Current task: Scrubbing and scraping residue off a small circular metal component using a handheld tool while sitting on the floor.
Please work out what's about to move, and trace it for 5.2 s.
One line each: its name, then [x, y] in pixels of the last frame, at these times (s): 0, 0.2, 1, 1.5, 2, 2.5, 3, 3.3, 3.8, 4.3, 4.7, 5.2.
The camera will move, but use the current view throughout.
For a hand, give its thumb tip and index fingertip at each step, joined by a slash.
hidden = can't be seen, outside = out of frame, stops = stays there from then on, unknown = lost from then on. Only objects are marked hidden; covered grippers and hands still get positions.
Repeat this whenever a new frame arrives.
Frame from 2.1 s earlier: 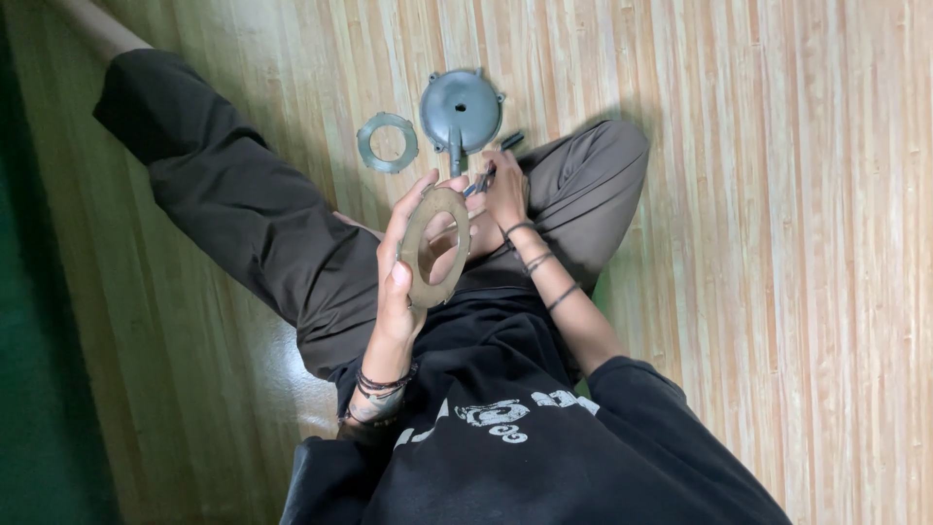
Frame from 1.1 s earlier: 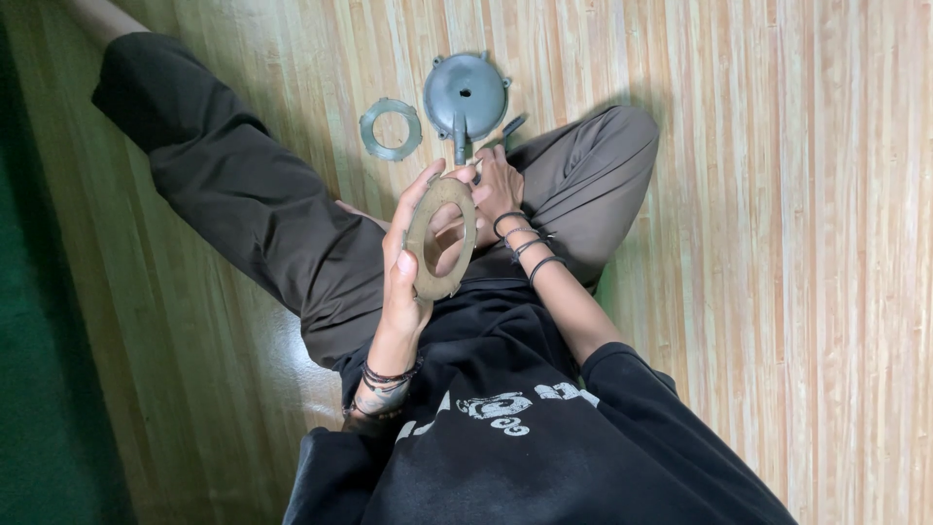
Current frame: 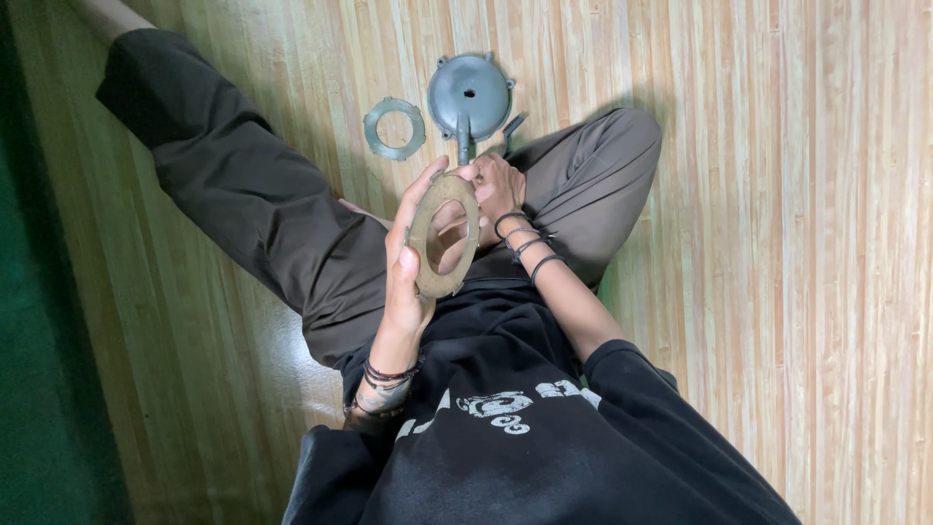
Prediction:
flat metal ring plate with tabs: [443, 235] [443, 236] [444, 242] [462, 241] [474, 243] [480, 243] [487, 227] [494, 234] [483, 235] [449, 227] [450, 229] [501, 177]
blue-handled wire brush: [509, 139] [509, 139] [506, 141] [526, 147] [519, 192] [561, 214] [518, 243] [522, 246] [495, 253] [454, 289] [471, 251] [518, 221]
left hand: [405, 255]/[439, 163] [403, 254]/[438, 161] [406, 260]/[442, 169] [434, 251]/[465, 166] [437, 247]/[477, 168] [460, 249]/[486, 171] [486, 260]/[499, 179] [498, 269]/[504, 179] [498, 284]/[492, 180] [449, 256]/[449, 163] [408, 228]/[453, 157] [485, 181]/[521, 121]
right hand: [470, 172]/[472, 170] [471, 171]/[473, 167] [482, 172]/[496, 149] [509, 162]/[521, 134] [510, 208]/[528, 168] [532, 220]/[507, 216] [516, 248]/[501, 213] [517, 255]/[507, 221] [517, 258]/[512, 227] [482, 287]/[469, 258] [495, 246]/[481, 217] [521, 243]/[525, 198]

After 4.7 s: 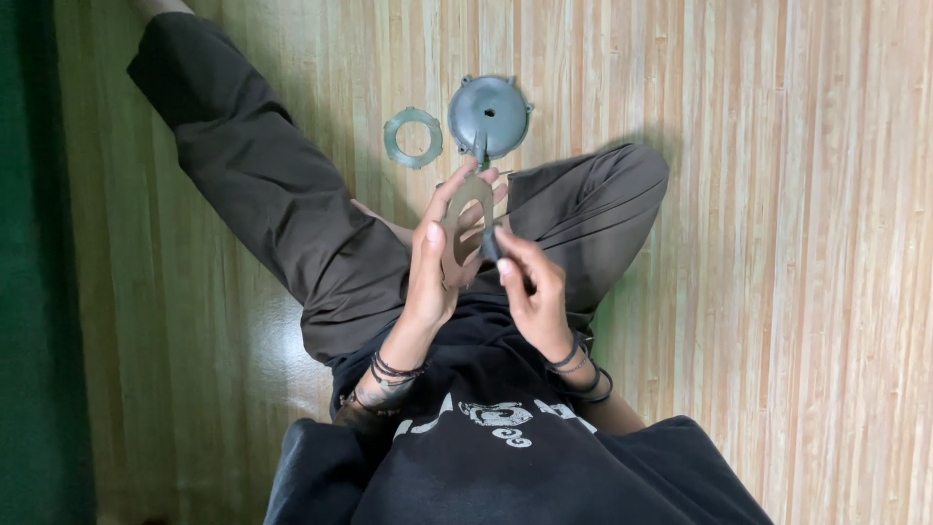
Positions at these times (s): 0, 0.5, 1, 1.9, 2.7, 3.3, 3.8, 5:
flat metal ring plate with tabs: [468, 230] [525, 184] [560, 113] [601, 35] [550, 45] [535, 76] stops
blue-handled wire brush: [491, 249] [519, 237] [531, 215] [597, 98] [537, 119] [567, 116] [562, 84] [564, 90]
left hand: [430, 223]/[477, 164] [511, 184]/[547, 135] [576, 137]/[595, 75] [607, 47]/[624, 11] [572, 69]/outside [553, 114]/[551, 36] [530, 95]/[550, 43] [546, 71]/[551, 42]
right hand: [505, 255]/[494, 226] [530, 255]/[538, 212] [538, 197]/[556, 152] [619, 63]/[604, 79] [524, 127]/[515, 159] [542, 122]/[524, 160] [573, 72]/[544, 97] [571, 84]/[553, 93]

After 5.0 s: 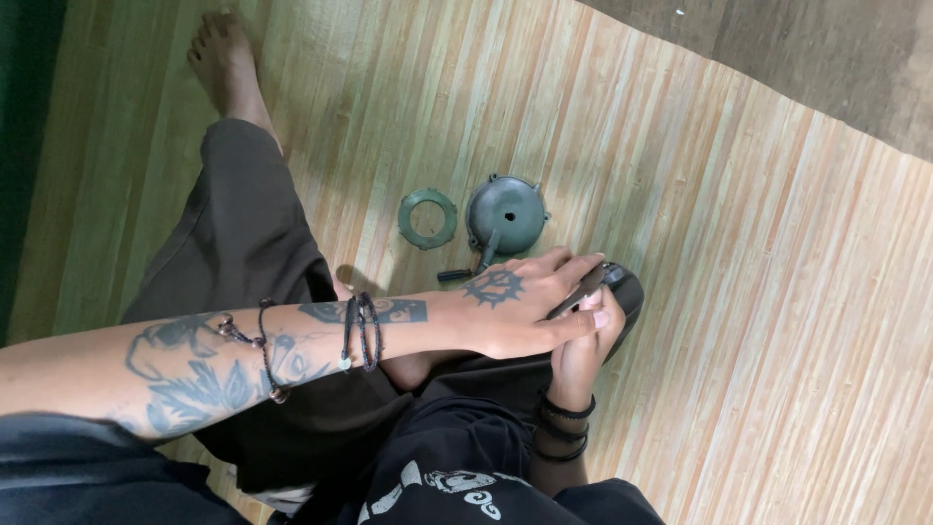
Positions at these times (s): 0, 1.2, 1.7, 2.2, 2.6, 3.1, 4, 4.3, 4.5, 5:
blue-handled wire brush: [598, 289] [601, 283] [595, 287] [588, 293] [589, 294] [569, 309] [576, 297] [579, 293] [577, 300] [585, 306]
left hand: [596, 316]/[600, 256] [597, 317]/[597, 258] [595, 315]/[593, 255] [590, 323]/[590, 261] [588, 323]/[591, 262] [583, 319]/[591, 257] [604, 307]/[594, 261] [604, 310]/[601, 261] [609, 317]/[602, 261] [612, 339]/[604, 269]
right hand: [606, 288]/[586, 284] [597, 288]/[594, 288] [587, 292]/[580, 289] [588, 287]/[577, 277] [589, 284]/[577, 284] [583, 296]/[573, 302] [585, 304]/[573, 302] [587, 299]/[573, 295] [585, 303]/[571, 296] [592, 294]/[576, 283]

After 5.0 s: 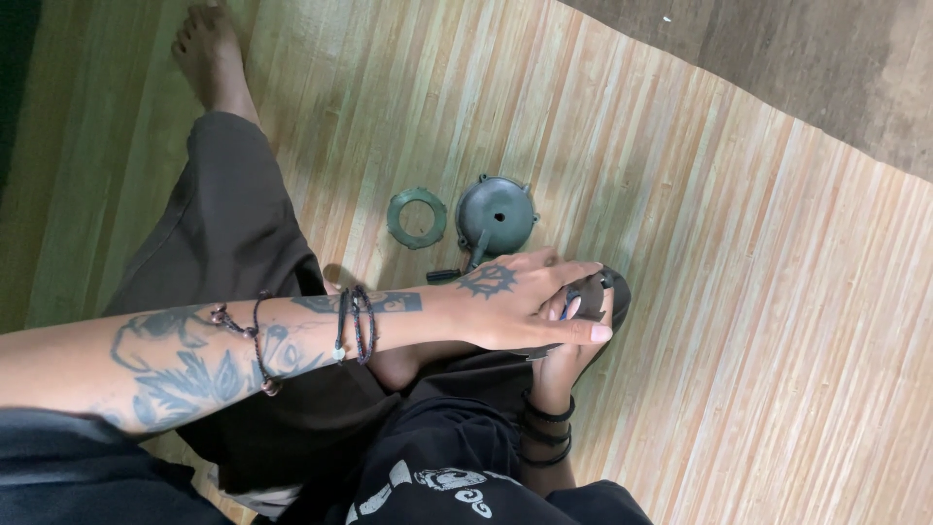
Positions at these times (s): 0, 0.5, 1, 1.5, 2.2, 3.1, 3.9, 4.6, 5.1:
flat metal ring plate with tabs: [563, 311] [560, 309] [509, 317] [377, 322] [337, 305] [398, 276] [387, 280] [450, 273] [479, 299]
blue-handled wire brush: [574, 305] [569, 296] [526, 311] [468, 310] [433, 316] [464, 303] [423, 327] [448, 325] [490, 281]
left hand: [603, 336]/[593, 269] [596, 337]/[591, 264] [585, 262]/[579, 257] [330, 265]/[415, 268] [262, 323]/[353, 234] [347, 274]/[409, 203] [321, 290]/[370, 228] [416, 284]/[454, 220] [455, 323]/[495, 258]
right hand: [581, 293]/[566, 283] [582, 299]/[571, 287] [522, 313]/[518, 312] [472, 319]/[467, 313] [427, 311]/[424, 303] [456, 300]/[458, 292] [415, 333]/[419, 321] [446, 325]/[442, 316] [494, 292]/[493, 281]

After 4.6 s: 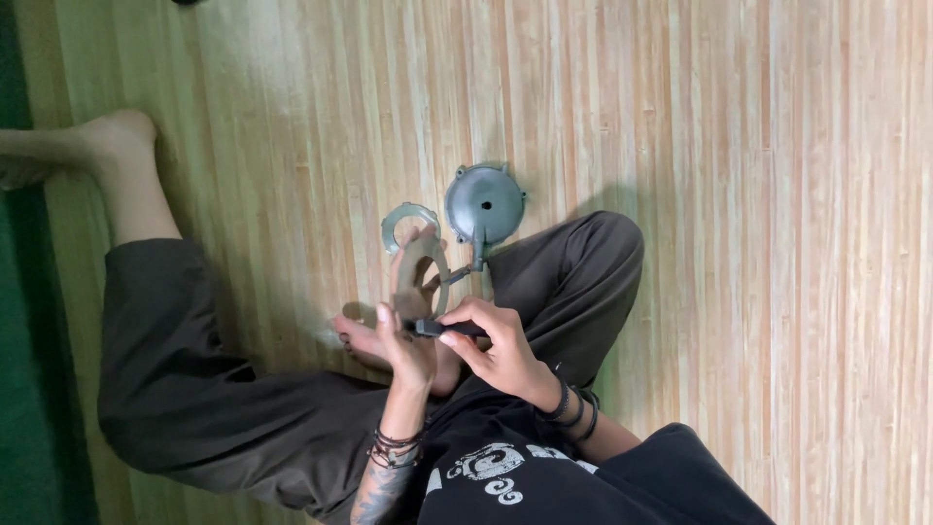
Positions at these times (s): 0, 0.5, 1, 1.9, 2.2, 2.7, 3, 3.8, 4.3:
flat metal ring plate with tabs: [421, 283] [455, 298] [434, 300] [402, 259] [392, 238] [378, 212] [381, 210] stops
blue-handled wire brush: [445, 328] [471, 275] [457, 307] [438, 237] [425, 225] [403, 201] stops
left hand: [388, 305]/[413, 232] [432, 329]/[463, 253] [407, 323]/[440, 252] [370, 262]/[356, 245] [371, 243]/[359, 225] [369, 227]/[351, 211] [372, 226]/[357, 210] [397, 220]/[360, 200] [397, 220]/[363, 198]
right hand: [442, 329]/[437, 322] [479, 284]/[475, 274] [448, 307]/[447, 297] [426, 246]/[430, 230] [415, 233]/[416, 215] [399, 209]/[396, 189] [407, 217]/[402, 192] [400, 207]/[397, 190] [397, 201]/[392, 185]

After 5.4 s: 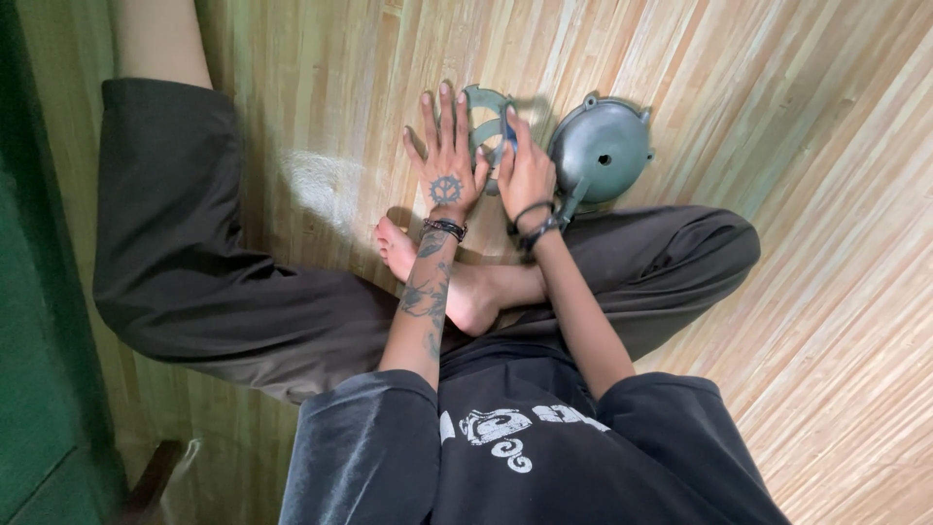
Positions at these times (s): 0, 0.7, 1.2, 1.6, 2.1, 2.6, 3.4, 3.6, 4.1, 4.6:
blue-handled wire brush: [510, 134] [508, 127] [503, 160] [507, 127] [506, 145] [504, 117] [502, 151] [502, 125] [496, 143] [499, 182]
right hand: [508, 139]/[508, 112] [506, 132]/[507, 104] [503, 170]/[503, 140] [502, 135]/[504, 104] [504, 150]/[506, 121] [502, 122]/[502, 94] [501, 158]/[500, 127] [501, 131]/[500, 102] [493, 153]/[492, 124] [491, 200]/[497, 163]

